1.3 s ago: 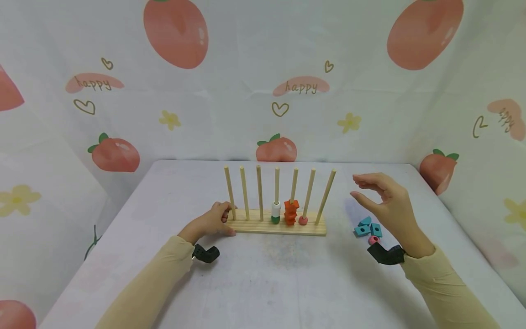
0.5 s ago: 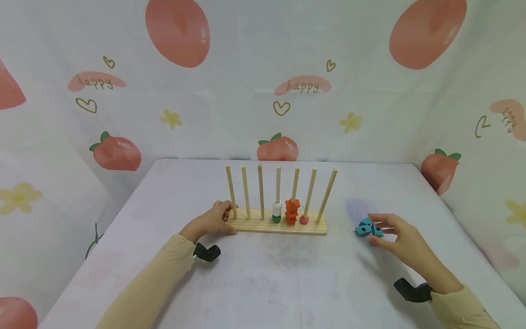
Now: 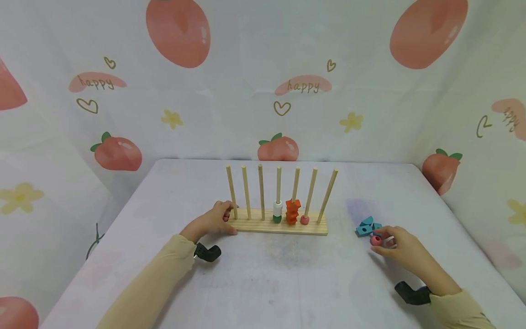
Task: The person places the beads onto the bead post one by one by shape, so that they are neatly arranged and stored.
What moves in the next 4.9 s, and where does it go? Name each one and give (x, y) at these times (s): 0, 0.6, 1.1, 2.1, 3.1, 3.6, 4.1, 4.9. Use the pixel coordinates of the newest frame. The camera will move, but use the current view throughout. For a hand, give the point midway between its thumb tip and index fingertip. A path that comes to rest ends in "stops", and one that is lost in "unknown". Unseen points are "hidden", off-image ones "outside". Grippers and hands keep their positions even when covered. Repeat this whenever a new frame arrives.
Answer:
pink round bead: (376, 240) (375, 244) (371, 233) (346, 190) (324, 163) (318, 165) (306, 215) (306, 215)
right hand: (372, 244) (373, 247) (368, 237) (345, 194) (322, 164) (315, 166) (315, 166) (349, 181)

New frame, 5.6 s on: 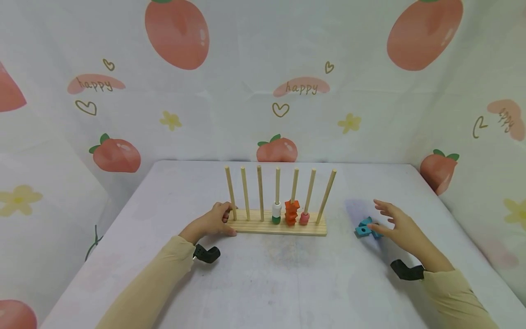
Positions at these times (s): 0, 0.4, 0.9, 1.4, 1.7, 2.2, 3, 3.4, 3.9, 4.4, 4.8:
blue block bead: (376, 233) (376, 233) (376, 227) (378, 221) (375, 203) (365, 180) (344, 162) (339, 165) (337, 167) stops
right hand: (370, 214) (372, 227) (372, 231) (376, 223) (370, 203) (358, 179) (342, 161) (336, 163) (335, 166) unknown

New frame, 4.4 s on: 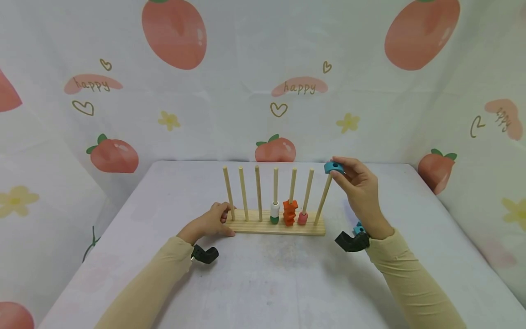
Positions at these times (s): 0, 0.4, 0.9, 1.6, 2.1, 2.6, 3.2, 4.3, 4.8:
blue block bead: (334, 168) (332, 168) (316, 222) stops
blue block bead: (364, 221) (364, 221) (364, 221) (364, 221) (364, 221) (364, 221) (364, 221) (357, 209) (349, 205)

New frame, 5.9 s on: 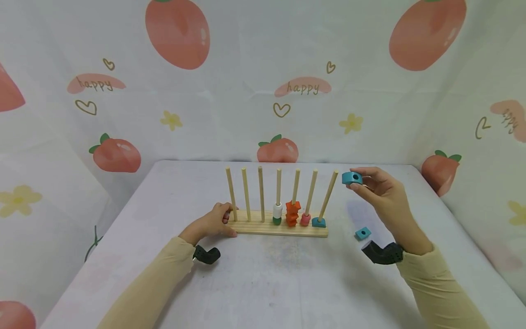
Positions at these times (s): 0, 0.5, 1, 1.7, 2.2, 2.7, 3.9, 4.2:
blue block bead: (352, 178) (340, 168) (337, 169) (320, 219) stops
right hand: (350, 180) (341, 168) (338, 169) (335, 171) (337, 172) (346, 185) (355, 231) (357, 237)

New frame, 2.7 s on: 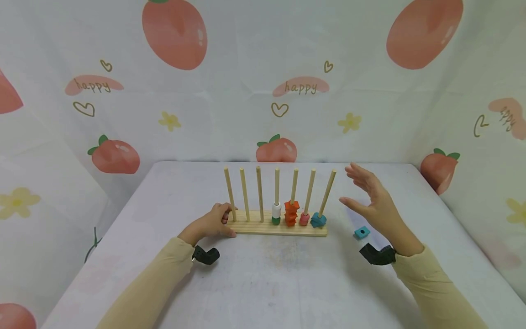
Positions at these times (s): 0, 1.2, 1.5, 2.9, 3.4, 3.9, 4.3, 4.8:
blue block bead: (362, 232) (362, 232) (362, 232) (357, 190) (353, 179) (343, 170) (338, 169) (335, 169)
right hand: (345, 184) (354, 230) (356, 236) (353, 191) (350, 180) (340, 170) (335, 168) (334, 167)

